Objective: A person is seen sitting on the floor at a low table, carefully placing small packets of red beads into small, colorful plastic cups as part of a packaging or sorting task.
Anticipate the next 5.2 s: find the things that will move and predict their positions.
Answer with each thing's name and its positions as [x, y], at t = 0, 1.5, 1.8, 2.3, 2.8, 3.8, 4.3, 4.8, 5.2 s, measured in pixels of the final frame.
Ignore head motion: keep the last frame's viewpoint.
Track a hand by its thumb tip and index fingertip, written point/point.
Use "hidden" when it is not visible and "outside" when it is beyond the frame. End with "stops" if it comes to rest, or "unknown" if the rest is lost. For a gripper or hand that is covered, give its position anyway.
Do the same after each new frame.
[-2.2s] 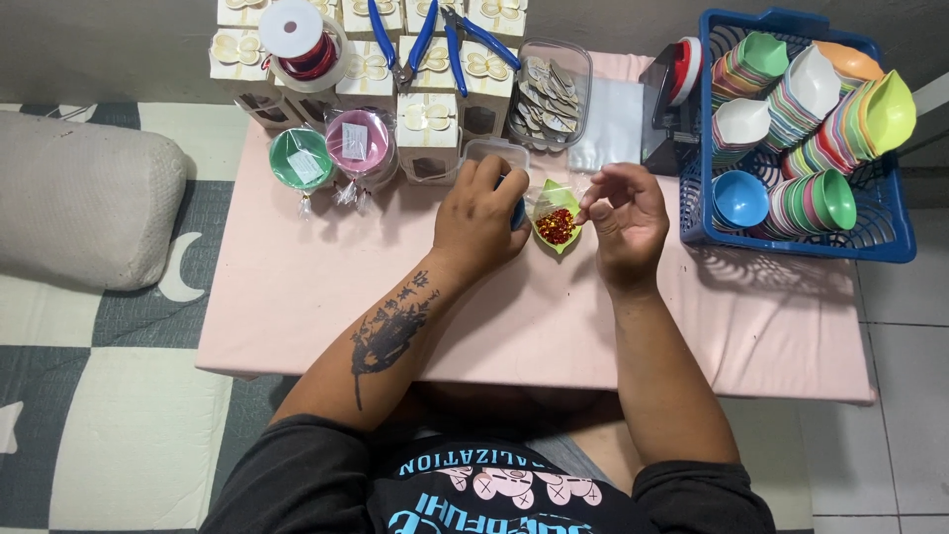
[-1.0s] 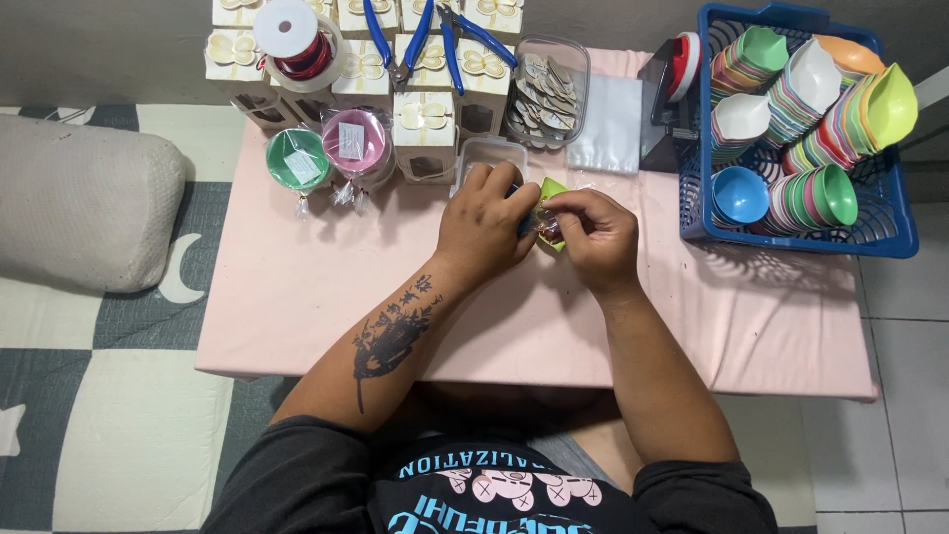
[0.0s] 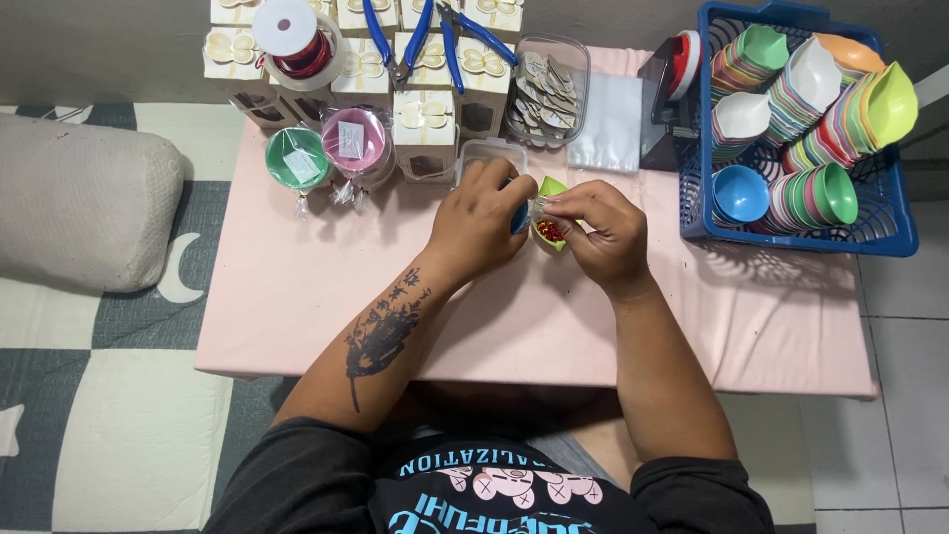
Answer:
small blue bowl in clear plastic bag: [520, 218] [519, 220] [516, 223] [518, 228] [521, 226] [513, 241] [513, 238] [518, 232] [525, 223]
left hand: [521, 226]/[527, 198] [519, 224]/[518, 207] [523, 233]/[522, 211] [515, 239]/[524, 213] [520, 235]/[524, 209] [550, 245]/[543, 222] [543, 235]/[542, 220] [537, 226]/[534, 218] [532, 223]/[533, 213]
right hand: [548, 211]/[546, 209] [548, 229]/[548, 204] [557, 231]/[527, 232] [529, 231]/[529, 235] [532, 223]/[526, 219] [542, 222]/[539, 227] [544, 218]/[541, 222] [552, 227]/[564, 177] [544, 211]/[543, 204]

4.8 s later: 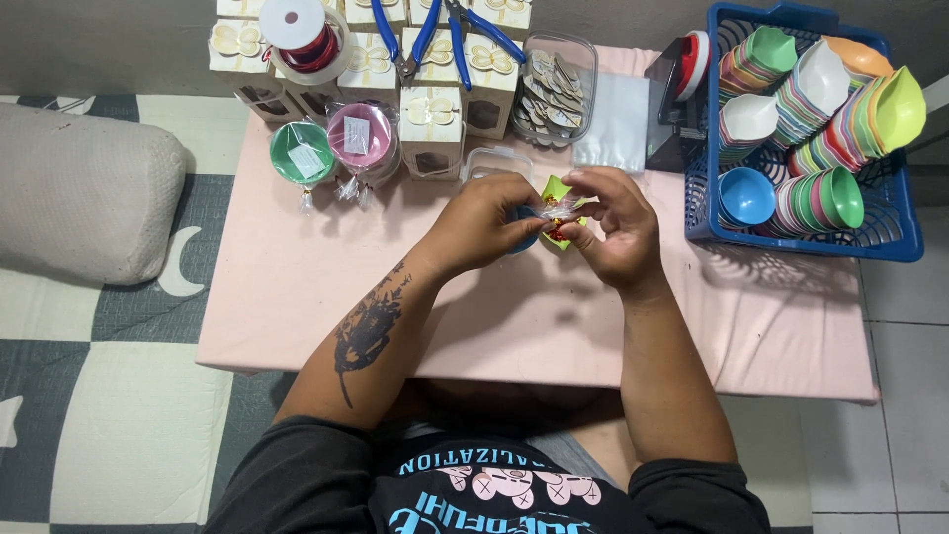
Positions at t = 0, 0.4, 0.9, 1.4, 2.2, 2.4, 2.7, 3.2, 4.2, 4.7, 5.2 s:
small blue bowl in clear plastic bag: [523, 230] [531, 221] [512, 246] [498, 266] [517, 239] [527, 223] [529, 221] [523, 240] [505, 259] stops
left hand: [542, 224]/[540, 216] [537, 221]/[538, 212] [543, 244]/[539, 234] [539, 277]/[536, 260] [542, 249]/[538, 227] [540, 241]/[536, 212] [538, 229]/[537, 206] [547, 232]/[551, 221] [545, 250]/[540, 244] stops
right hand: [558, 226]/[571, 176] [550, 209]/[549, 202] [559, 245]/[555, 206] [537, 267]/[534, 248] [540, 232]/[544, 226] [548, 220]/[551, 213] [552, 212]/[551, 208] [569, 210]/[563, 193] [546, 248]/[547, 237] [578, 221]/[588, 209] [542, 249]/[544, 241]

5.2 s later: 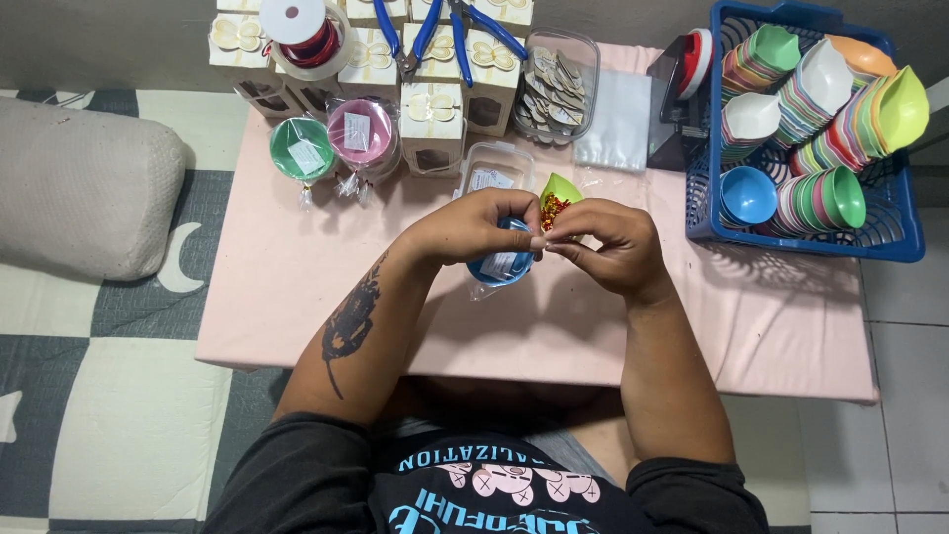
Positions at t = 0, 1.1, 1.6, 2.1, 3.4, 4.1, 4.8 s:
small blue bowl in clear plastic bag: [501, 255] [499, 249] [503, 250] [514, 236] [508, 245] [496, 258] [510, 239]
left hand: [543, 245]/[537, 242] [541, 243]/[536, 238] [539, 240]/[533, 233] [538, 236]/[539, 211] [538, 233]/[533, 226] [535, 254]/[534, 242] [535, 235]/[539, 225]
right hand: [542, 245]/[544, 237] [565, 222]/[567, 208] [546, 235]/[544, 229] [547, 220]/[551, 217] [578, 226]/[592, 186] [538, 248]/[535, 238] [547, 224]/[548, 225]

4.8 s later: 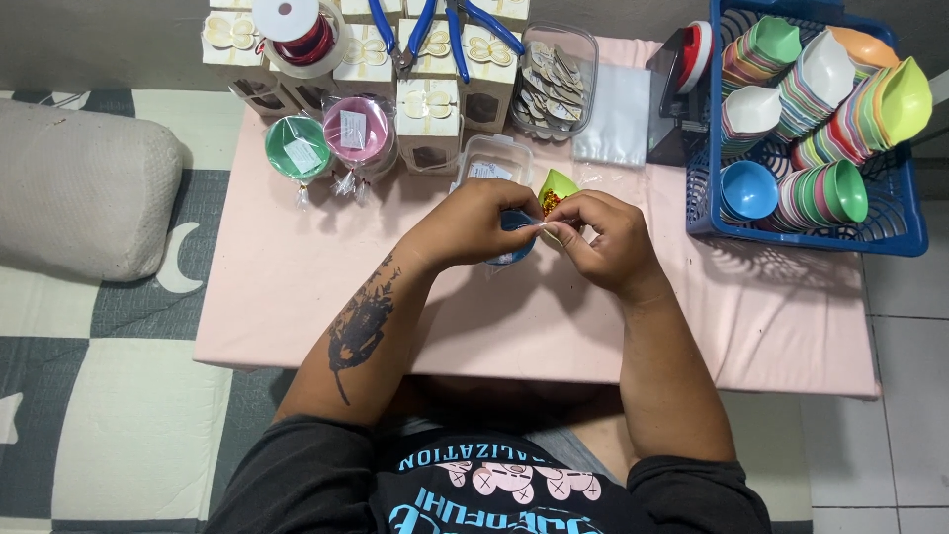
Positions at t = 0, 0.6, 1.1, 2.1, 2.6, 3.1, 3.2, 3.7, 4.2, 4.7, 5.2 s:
small blue bowl in clear plastic bag: [510, 237] [515, 223] [516, 217] [520, 210] [521, 208] [520, 208] [521, 208] [521, 214] [521, 227] stops
left hand: [535, 233]/[539, 223] [534, 229]/[534, 220] [536, 219]/[536, 215] [543, 205]/[539, 203] [544, 201]/[542, 199] stops
right hand: [547, 222]/[548, 222] [560, 206]/[561, 221] [577, 188]/[571, 210] [563, 202]/[568, 198] [571, 205]/[569, 197] [556, 193]/[566, 196] [556, 192]/[566, 195] [562, 190]/[563, 182] [560, 194]/[559, 193] [557, 200]/[559, 197] [552, 204]/[556, 198]

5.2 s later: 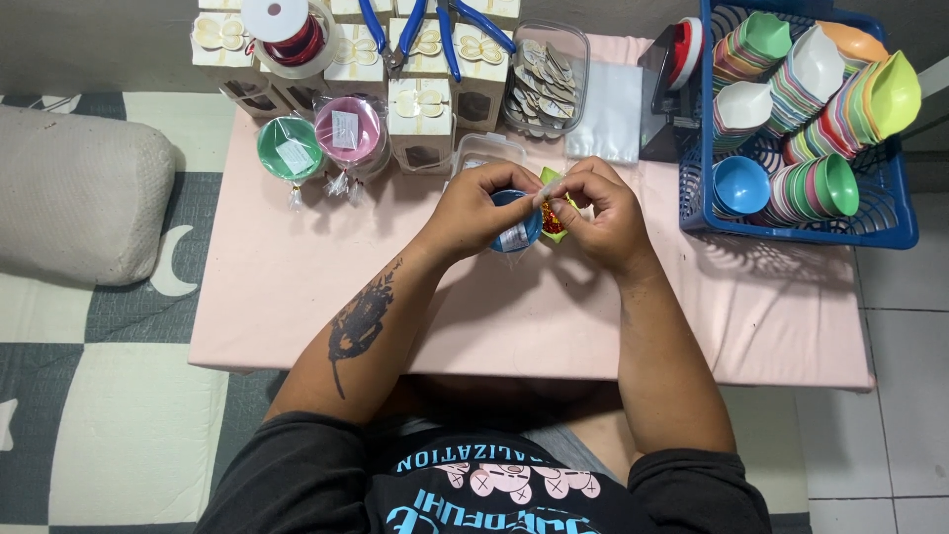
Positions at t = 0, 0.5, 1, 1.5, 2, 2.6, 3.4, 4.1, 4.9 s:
small blue bowl in clear plastic bag: [513, 224] [515, 222] [513, 221] [514, 216] [520, 220] [520, 218] [528, 216] [534, 212] [533, 231]
left hand: [542, 204]/[541, 198] [542, 201]/[541, 196] [539, 201]/[538, 196] [538, 190]/[538, 187] [542, 197]/[546, 195] [542, 204]/[549, 200] [544, 203]/[545, 187] [551, 198]/[555, 183] [545, 199]/[546, 191]
right hand: [545, 202]/[549, 196] [549, 195]/[561, 200] [545, 194]/[553, 187] [564, 185]/[565, 182] [547, 192]/[563, 172] [548, 195]/[551, 183] [558, 187]/[561, 183] [561, 181]/[565, 179] [555, 188]/[562, 184]

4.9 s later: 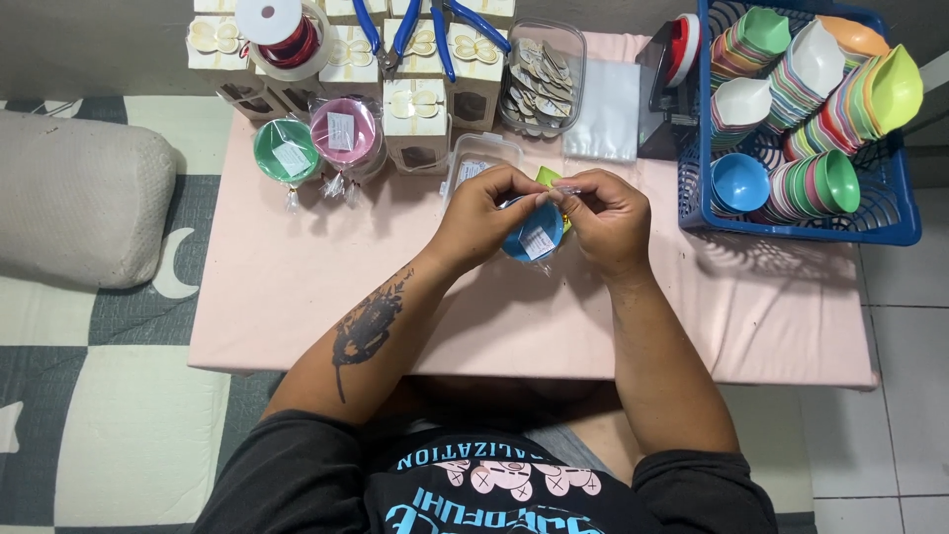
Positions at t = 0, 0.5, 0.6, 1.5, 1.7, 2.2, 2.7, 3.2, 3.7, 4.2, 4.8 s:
small blue bowl in clear plastic bag: [531, 231] [525, 232] [524, 234] [529, 230] [529, 215] [523, 214] [528, 211] [524, 213] [525, 212] [525, 234] [521, 223]
right hand: [552, 189]/[559, 184] [549, 198]/[550, 186] [549, 199]/[549, 187] [555, 187]/[563, 179] [554, 188]/[559, 184] [549, 195]/[549, 192] [548, 199]/[557, 186] [551, 194]/[558, 192] [553, 194]/[559, 191] [550, 203]/[560, 210] [551, 200]/[556, 190]

